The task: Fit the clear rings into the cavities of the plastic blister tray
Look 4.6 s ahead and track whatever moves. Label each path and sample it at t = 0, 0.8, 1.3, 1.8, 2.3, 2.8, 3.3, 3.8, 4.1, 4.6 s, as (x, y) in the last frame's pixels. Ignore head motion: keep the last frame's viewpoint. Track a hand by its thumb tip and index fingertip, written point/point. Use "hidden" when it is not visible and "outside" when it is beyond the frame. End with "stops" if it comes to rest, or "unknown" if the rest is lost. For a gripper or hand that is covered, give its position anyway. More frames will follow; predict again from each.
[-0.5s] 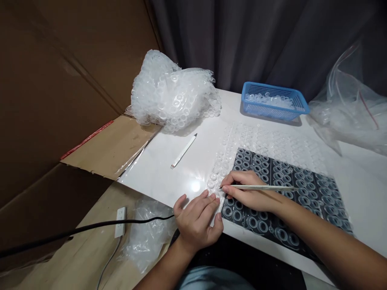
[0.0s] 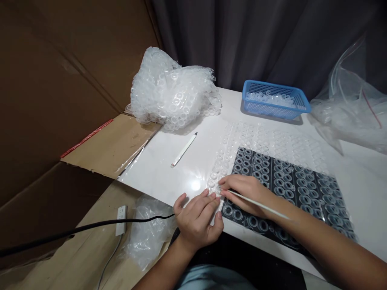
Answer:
white pen-shaped pick tool: (256, 204) (259, 173) (257, 175) (255, 206) (263, 173) (258, 178) (255, 180) (264, 161) (256, 157) (255, 161)
left hand: (218, 209)/(223, 202) (222, 205)/(222, 188) (221, 198)/(223, 182) (221, 197)/(222, 185) (221, 197)/(221, 185) (223, 197)/(222, 174) stops
right hand: (224, 192)/(223, 195) (227, 175)/(227, 176) (226, 177)/(227, 180) (225, 185)/(224, 187) (231, 169)/(230, 170) (228, 176)/(227, 177) (227, 176)/(224, 176) (233, 161)/(233, 162) (229, 160)/(231, 163) (229, 163)/(229, 166)

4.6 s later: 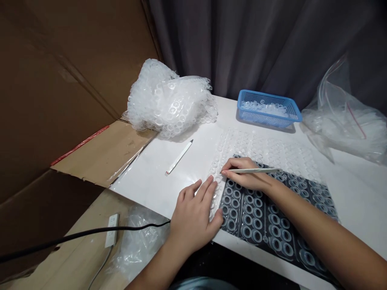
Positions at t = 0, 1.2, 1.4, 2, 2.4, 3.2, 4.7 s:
white pen-shaped pick tool: (250, 171) (255, 176) (252, 159) (250, 161) (248, 168) (247, 147) (249, 168)
left hand: (217, 208)/(218, 184) (216, 208)/(218, 184) (216, 208)/(217, 184) (216, 208)/(217, 183) (216, 208)/(217, 184) (215, 170)/(214, 168) (217, 165)/(207, 158)
right hand: (224, 172)/(224, 175) (231, 161)/(230, 163) (225, 162)/(227, 164) (225, 165)/(226, 167) (225, 168)/(224, 170) (223, 153)/(225, 155) (227, 153)/(224, 157)

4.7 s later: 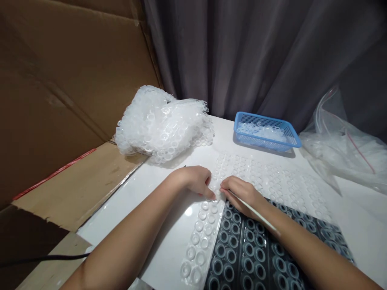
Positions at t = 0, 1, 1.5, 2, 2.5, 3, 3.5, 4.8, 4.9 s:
white pen-shaped pick tool: (252, 210) (252, 210) (256, 199) (254, 185) (253, 187) (252, 192) (253, 200) (250, 182) (249, 183)
left hand: (215, 201)/(204, 189) (215, 199)/(205, 190) (216, 199)/(204, 190) (219, 189)/(207, 191) (218, 189)/(207, 192) (219, 189)/(206, 190) (219, 191)/(206, 190) (220, 181)/(208, 192) (220, 183)/(208, 192)
right hand: (226, 189)/(223, 192) (224, 201)/(221, 202) (229, 183)/(227, 185) (226, 185)/(226, 185) (225, 187)/(225, 187) (224, 190)/(223, 192) (227, 185)/(225, 188) (225, 181)/(225, 184) (225, 182)/(225, 185)

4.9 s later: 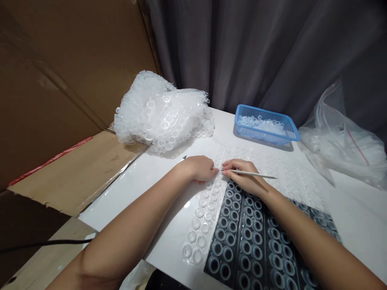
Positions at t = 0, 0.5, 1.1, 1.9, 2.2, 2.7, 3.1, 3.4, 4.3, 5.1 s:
white pen-shaped pick tool: (249, 173) (259, 167) (252, 160) (249, 167) (247, 171) (255, 159) (251, 157) (250, 159) (255, 152) (251, 148)
left hand: (219, 173)/(207, 181) (216, 175)/(207, 181) (222, 162)/(209, 175) (223, 164)/(209, 173) (223, 164)/(210, 170) (222, 159)/(210, 168) (223, 157)/(212, 162) (223, 157)/(212, 163) (220, 154)/(214, 157) (220, 157)/(222, 155)
right hand: (225, 172)/(225, 174) (234, 157)/(235, 160) (228, 163)/(230, 164) (227, 166)/(225, 167) (227, 166)/(224, 168) (233, 153)/(233, 155) (229, 157)/(228, 159) (228, 159)/(227, 160) (235, 148)/(237, 152) (230, 151)/(232, 153)

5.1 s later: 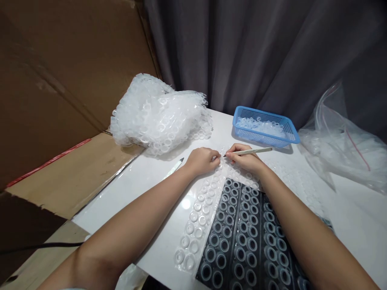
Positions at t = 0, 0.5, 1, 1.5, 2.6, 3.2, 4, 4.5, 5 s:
white pen-shaped pick tool: (248, 151) (248, 152) (245, 159) (250, 152) (248, 152) stops
left hand: (217, 159)/(219, 158) (217, 159)/(219, 158) (217, 159)/(218, 160) (217, 159)/(221, 150) (217, 159)/(222, 153) stops
right hand: (226, 154)/(229, 156) (227, 155)/(229, 157) (225, 156)/(225, 158) (229, 148)/(230, 151) (232, 144)/(232, 148) (227, 151)/(229, 153) (227, 149)/(230, 153) (226, 151)/(227, 153) (232, 145)/(232, 148)

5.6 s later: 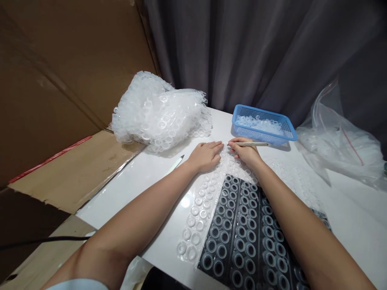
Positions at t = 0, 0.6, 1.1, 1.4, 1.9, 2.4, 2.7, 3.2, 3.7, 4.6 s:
white pen-shaped pick tool: (248, 144) (246, 145) (248, 146) (246, 139) (242, 142) (242, 142) (241, 142) (240, 143) (241, 143) (238, 147)
right hand: (228, 142)/(228, 143) (227, 144)/(227, 145) (236, 138)/(236, 141) (227, 138)/(229, 140) (224, 142)/(224, 144) (224, 143)/(223, 144) (223, 144)/(223, 145) (224, 142)/(223, 145) stops

